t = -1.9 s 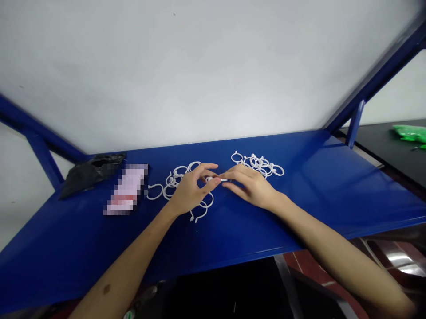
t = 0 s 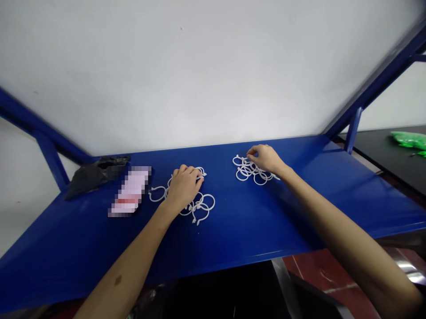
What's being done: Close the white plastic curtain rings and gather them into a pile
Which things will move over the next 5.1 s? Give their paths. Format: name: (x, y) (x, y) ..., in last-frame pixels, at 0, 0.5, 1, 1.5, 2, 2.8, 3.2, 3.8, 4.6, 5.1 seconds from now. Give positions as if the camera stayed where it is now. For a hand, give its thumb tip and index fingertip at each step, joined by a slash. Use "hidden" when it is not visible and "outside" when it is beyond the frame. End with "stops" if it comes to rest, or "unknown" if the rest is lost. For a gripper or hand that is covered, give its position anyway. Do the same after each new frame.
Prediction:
white plastic curtain ring: hidden (218, 177) (227, 186) (235, 171) (241, 162) hidden hidden hidden hidden hidden
white plastic curtain ring: hidden (213, 178) (212, 180) (221, 184) (215, 177) (219, 177) (219, 184) (264, 159) hidden hidden
white plastic curtain ring: hidden hidden hidden hidden hidden hidden hidden (204, 181) (221, 180) (221, 186)
left hand: (202, 178)/(201, 178) (209, 174)/(212, 180) (206, 171)/(212, 173) (218, 179)/(219, 182) (212, 173)/(213, 178) (213, 173)/(214, 171) (216, 181)/(218, 181) (208, 184)/(207, 178) (217, 178)/(218, 179) (218, 182)/(221, 184)
right hand: (251, 155)/(247, 157) (223, 179)/(219, 169) (221, 180)/(225, 182) (227, 175)/(226, 179) (238, 158)/(241, 160) (226, 172)/(225, 167) (226, 186)/(221, 188) (267, 156)/(266, 154) (233, 177)/(230, 168) (227, 186)/(225, 188)

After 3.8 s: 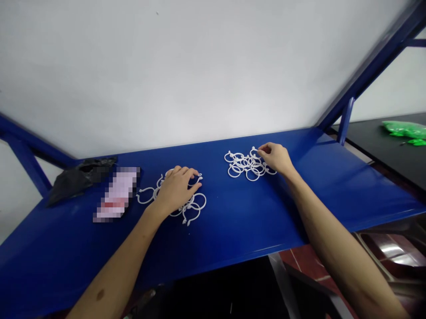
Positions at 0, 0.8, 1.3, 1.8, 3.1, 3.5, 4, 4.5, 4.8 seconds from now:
white plastic curtain ring: (196, 180) (212, 178) (212, 184) (247, 153) hidden hidden hidden hidden hidden
white plastic curtain ring: hidden hidden hidden hidden (209, 187) (210, 185) (212, 189) (238, 160) (238, 160)
left hand: (199, 182)/(198, 176) (207, 176)/(208, 177) (209, 179)/(212, 182) (191, 178)/(193, 169) (206, 172)/(210, 173) (207, 179)/(210, 182) (208, 187)/(211, 193) (183, 176)/(186, 169) (182, 175)/(184, 171)
right hand: (260, 151)/(258, 149) (224, 174)/(221, 165) (217, 184)/(215, 186) (247, 151)/(244, 151) (214, 183)/(208, 180) (215, 184)/(212, 187) (219, 187)/(215, 195) (234, 158)/(235, 162) (234, 157)/(234, 158)

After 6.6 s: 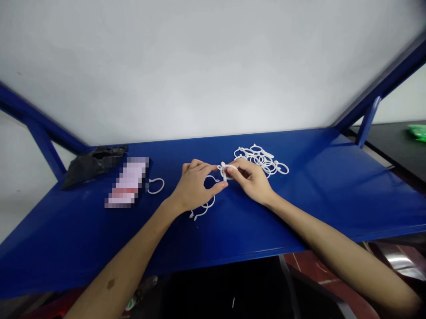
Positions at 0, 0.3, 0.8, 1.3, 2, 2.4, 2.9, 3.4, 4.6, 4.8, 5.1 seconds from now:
white plastic curtain ring: (230, 170) (231, 168) (228, 167) (225, 179) (277, 158) (273, 157) hidden hidden hidden hidden hidden
white plastic curtain ring: (224, 174) (223, 175) (230, 183) (230, 183) (229, 180) (227, 176) (224, 171) (220, 181) hidden hidden hidden
left hand: (222, 181)/(220, 170) (225, 183)/(224, 169) (224, 175)/(223, 167) (219, 174)/(222, 181) (226, 188)/(228, 188) (227, 186)/(226, 185) (225, 178)/(224, 173) (219, 173)/(219, 173) (221, 174)/(224, 170) (222, 173)/(226, 172) (221, 171)/(223, 168)
right hand: (229, 168)/(226, 174) (230, 166)/(225, 169) (232, 165)/(228, 156) (229, 179)/(218, 178) (277, 156)/(276, 156) (276, 143)/(276, 143) (229, 174)/(227, 165) (228, 185)/(220, 183) (237, 171)/(232, 163) (230, 177)/(228, 172) (227, 177)/(226, 175)

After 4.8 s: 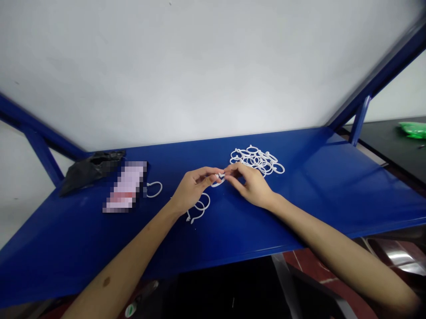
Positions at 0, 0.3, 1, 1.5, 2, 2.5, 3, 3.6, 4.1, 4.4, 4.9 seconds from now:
white plastic curtain ring: (218, 180) (218, 180) (219, 186) (256, 156) (253, 158) hidden hidden hidden hidden hidden hidden
white plastic curtain ring: hidden hidden hidden hidden (191, 180) (198, 178) (211, 174) (217, 175) (220, 179) (220, 181) (229, 166)
left hand: (218, 175)/(222, 173) (217, 173)/(219, 170) (218, 178)/(218, 178) (198, 185)/(202, 179) (192, 177)/(197, 174) (197, 171)/(197, 174) (204, 169)/(205, 171) (211, 175)/(219, 167) (215, 181)/(225, 165) (215, 184)/(227, 166) (219, 177)/(221, 164)
right hand: (226, 178)/(224, 174) (223, 179)/(223, 176) (225, 186)/(220, 188) (253, 152)/(252, 154) (248, 152)/(247, 152) (226, 177)/(224, 175) (217, 189)/(216, 181) (222, 179)/(224, 177) (227, 182)/(221, 183) (227, 185)/(220, 184) (233, 165)/(228, 164)

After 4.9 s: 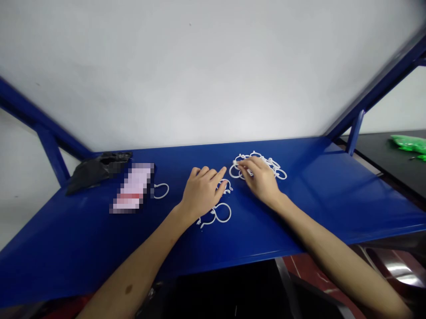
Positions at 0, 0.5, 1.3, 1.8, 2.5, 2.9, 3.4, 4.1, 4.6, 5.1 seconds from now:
white plastic curtain ring: (236, 171) (246, 166) hidden hidden hidden hidden hidden hidden hidden hidden
white plastic curtain ring: hidden hidden (219, 180) (223, 178) (231, 177) (237, 171) stops
white plastic curtain ring: hidden hidden (219, 189) (219, 189) (215, 182) (225, 184) (227, 186) (268, 156) (254, 154) hidden
white plastic curtain ring: hidden hidden hidden hidden hidden hidden hidden (211, 185) (210, 183) (207, 174)
left hand: (225, 181)/(227, 169) (226, 191)/(224, 188) (220, 174)/(222, 172) (226, 185)/(226, 176) (217, 185)/(223, 174) (220, 178)/(227, 179) (222, 182)/(232, 180) (210, 179)/(212, 177) (208, 177)/(207, 174) (206, 166)/(203, 162)
right hand: (240, 170)/(234, 169) (245, 164)/(245, 166) (228, 185)/(226, 174) (232, 177)/(228, 173) (236, 174)/(231, 173) (232, 183)/(227, 185) (232, 187)/(226, 191) (267, 154)/(266, 154) (254, 151)/(253, 151) (245, 152)/(244, 152)

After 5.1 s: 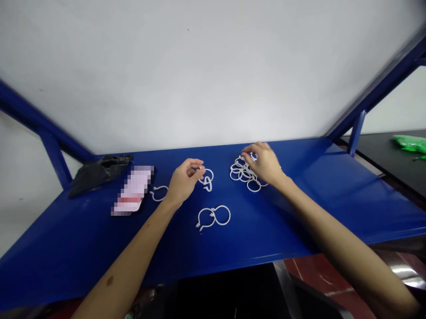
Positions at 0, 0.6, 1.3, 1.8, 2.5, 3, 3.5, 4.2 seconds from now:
white plastic curtain ring: (206, 176) (213, 181) (219, 184) (251, 160) (264, 161) hidden hidden hidden
white plastic curtain ring: (208, 184) (218, 183) (220, 185) (220, 185) (220, 185) (218, 175) (221, 183) (224, 181)
left hand: (205, 169)/(202, 164) (213, 174)/(211, 167) (219, 179)/(217, 184) (220, 186)/(222, 179) (218, 190)/(216, 190) (220, 182)/(216, 181) (218, 178)/(219, 177) (221, 181)/(222, 174)
right hand: (244, 154)/(243, 154) (218, 189)/(216, 175) (223, 186)/(219, 187) (251, 156)/(246, 157) (265, 154)/(264, 156) (229, 178)/(228, 171) (226, 181)/(223, 171) (229, 181)/(229, 187)

